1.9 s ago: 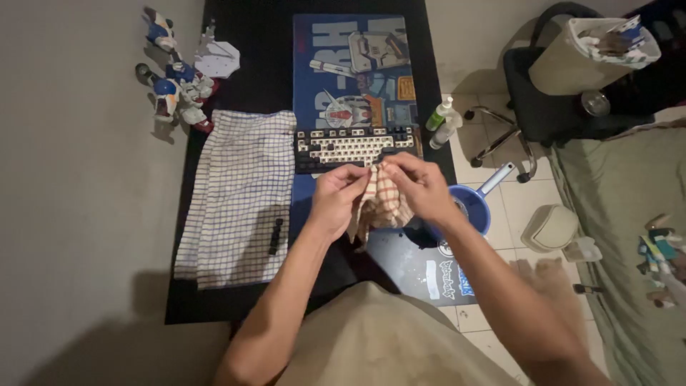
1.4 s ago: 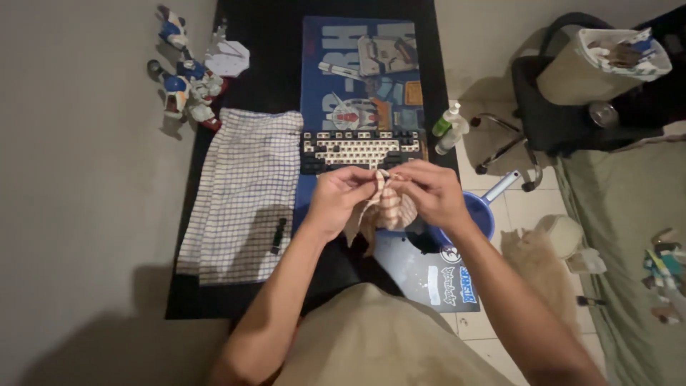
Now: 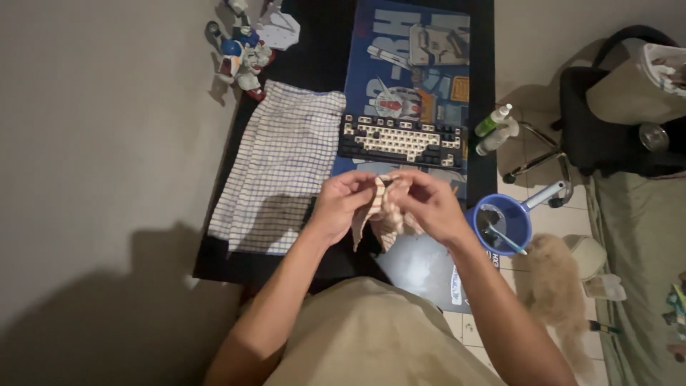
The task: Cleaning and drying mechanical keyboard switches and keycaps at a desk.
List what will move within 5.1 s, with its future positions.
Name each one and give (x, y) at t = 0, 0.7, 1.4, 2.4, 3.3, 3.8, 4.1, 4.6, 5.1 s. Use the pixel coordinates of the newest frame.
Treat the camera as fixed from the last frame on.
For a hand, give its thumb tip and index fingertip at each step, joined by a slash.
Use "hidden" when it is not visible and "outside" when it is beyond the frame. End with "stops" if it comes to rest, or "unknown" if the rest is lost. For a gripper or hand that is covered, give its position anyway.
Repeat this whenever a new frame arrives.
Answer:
beige and red checked cloth: (384, 211) (388, 216) (393, 221) (392, 222) (383, 228) (376, 222) (371, 225) stops
black keycap: hidden hidden (396, 187) (398, 188) (388, 188) (388, 165) (382, 150) (372, 140) (362, 124)
left hand: (373, 189)/(380, 179) (380, 186)/(386, 173) (380, 189)/(386, 184) (386, 193)/(392, 189) (380, 191)/(385, 192) (358, 175)/(356, 164) (376, 156)/(380, 148) (366, 146)/(370, 145) (348, 145)/(345, 132)
right hand: (394, 194)/(388, 179) (393, 200)/(394, 168) (401, 196)/(399, 182) (399, 197)/(402, 185) (392, 196)/(389, 180) (389, 173)/(389, 162) (386, 158)/(387, 145) (374, 143)/(373, 129) (363, 130)/(364, 117)

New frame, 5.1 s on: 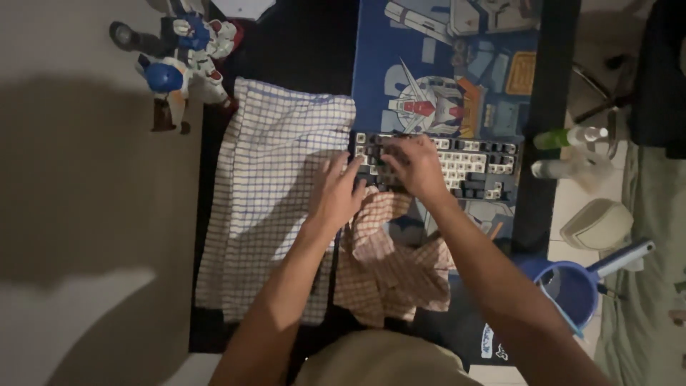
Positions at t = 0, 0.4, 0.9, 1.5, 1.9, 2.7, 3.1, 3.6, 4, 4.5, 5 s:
left hand: (363, 180)/(358, 158) (367, 181)/(364, 155) (367, 179)/(363, 155) (363, 177)/(358, 153) (364, 178)/(357, 154) (364, 178)/(357, 156) (363, 178)/(356, 156) (367, 177)/(361, 155) (382, 187)/(379, 162) (401, 200)/(382, 166) (461, 257)/(451, 223)
right hand: (384, 159)/(386, 141) (378, 159)/(381, 145) (382, 157)/(381, 145) (386, 159)/(381, 150) (387, 158)/(386, 149) (383, 159)/(381, 148) (383, 165)/(381, 153) (384, 167)/(381, 151) (407, 170)/(404, 147) (464, 228)/(467, 200) (537, 270)/(542, 253)

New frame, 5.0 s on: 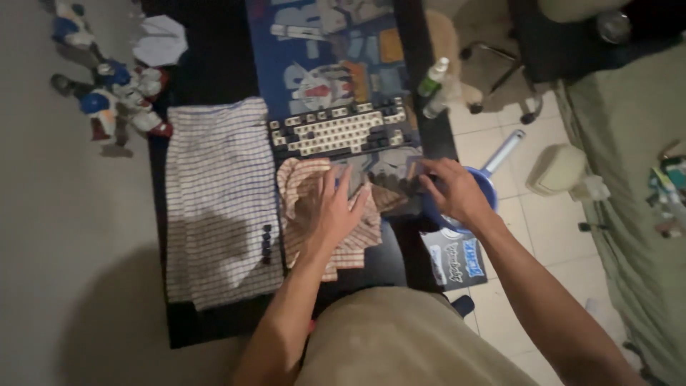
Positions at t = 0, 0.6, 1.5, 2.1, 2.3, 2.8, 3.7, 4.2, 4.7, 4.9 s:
black keycap: hidden hidden hidden (491, 195) (499, 196) (498, 201) (553, 194) (569, 196) (576, 197) (561, 196)
left hand: (366, 191)/(350, 167) (435, 218)/(423, 189) (441, 231)/(426, 204) (489, 209)/(488, 192) (499, 206)/(498, 191) (501, 213)/(505, 197) (566, 209)/(571, 193) (579, 211)/(587, 191) (584, 211)/(593, 190) (570, 211)/(574, 189)
right hand: (424, 179)/(423, 164) (471, 215)/(466, 210) (457, 217)/(452, 211) (496, 203)/(492, 190) (503, 204)/(498, 189) (499, 206)/(497, 190) (550, 195)/(546, 181) (565, 200)/(568, 183) (572, 202)/(579, 186) (559, 201)/(562, 185)

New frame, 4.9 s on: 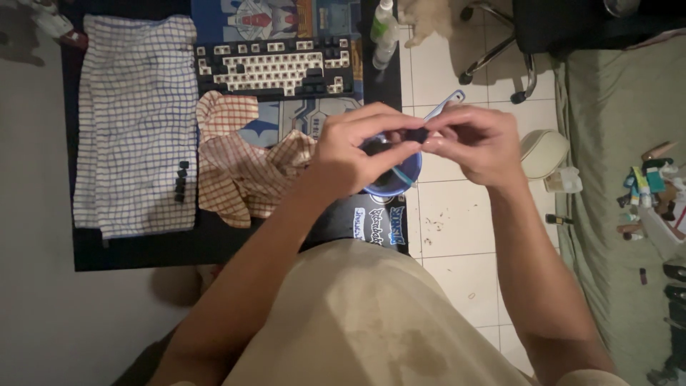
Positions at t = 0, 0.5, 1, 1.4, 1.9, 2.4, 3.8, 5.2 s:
black keycap: (417, 135) (363, 134) (371, 136) (376, 137) (383, 139) (381, 142) (385, 136) (362, 142)
light blue toothbrush: (402, 175) (389, 157) (388, 155) (413, 136) (416, 152) (411, 153) (426, 143) hidden
left hand: (414, 149)/(419, 122) (364, 144)/(366, 130) (350, 133)/(354, 128) (353, 123)/(362, 127) (377, 133)/(381, 141) (379, 134)/(381, 146) (383, 145)/(385, 134) (354, 148)/(356, 137)
right hand: (425, 146)/(429, 126) (391, 166)/(396, 149) (412, 159)/(399, 155) (426, 156)/(419, 130) (438, 162)/(430, 146) (437, 161)/(426, 148) (450, 152)/(446, 143) (372, 153)/(370, 133)

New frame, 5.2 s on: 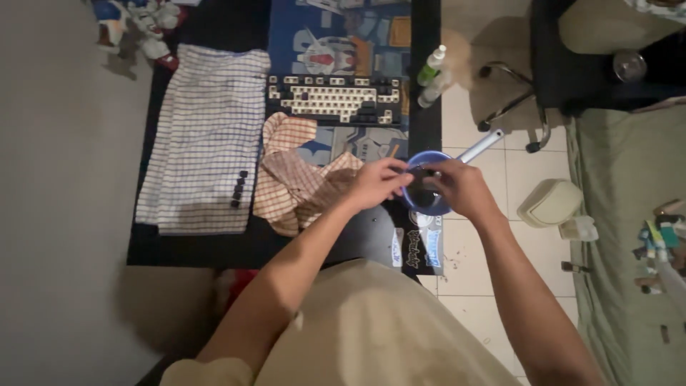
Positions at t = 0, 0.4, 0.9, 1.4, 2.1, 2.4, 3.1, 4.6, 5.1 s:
beige and red checked cloth: (300, 180) (301, 183) (286, 181) (263, 169) (258, 174) (259, 168) (258, 172) (247, 178) (260, 181)
black keycap: (419, 174) (375, 158) (302, 143) hidden hidden hidden hidden hidden hidden
left hand: (408, 179)/(408, 170) (292, 157)/(286, 147) (273, 132)/(284, 133) (268, 140)/(281, 132) (269, 143)/(275, 131) (264, 140)/(270, 124) (255, 141)/(263, 131) (243, 143)/(250, 137) (257, 144)/(261, 134)
right hand: (428, 183)/(427, 166) (372, 167)/(373, 151) (296, 153)/(301, 133) (278, 148)/(284, 131) (278, 147)/(272, 128) (283, 138)/(287, 132) (272, 125)/(272, 124) (264, 141)/(261, 134) (275, 145)/(277, 146)

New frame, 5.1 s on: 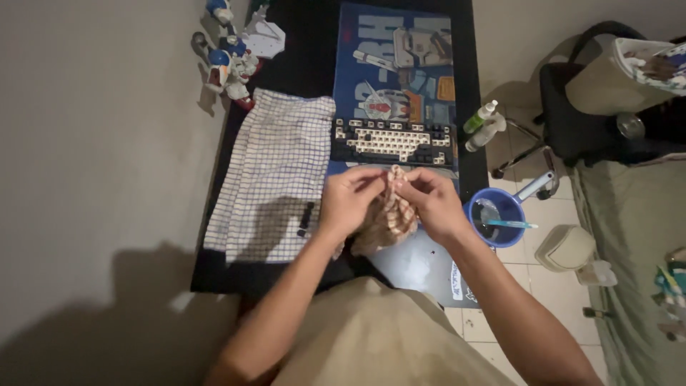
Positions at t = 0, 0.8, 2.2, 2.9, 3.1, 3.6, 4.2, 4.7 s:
left hand: (382, 183)/(384, 174) (383, 187)/(388, 174) (379, 192)/(384, 187) (384, 192)/(385, 191) (390, 196)/(394, 182) (387, 194)/(394, 187) (381, 187)/(389, 184) (386, 187)/(378, 166)
right hand: (399, 184)/(398, 185) (406, 187)/(397, 183) (395, 193)/(393, 186) (400, 189)/(394, 187) (401, 186)/(396, 191) (408, 180)/(401, 166) (403, 199)/(401, 179) (424, 182)/(415, 171)

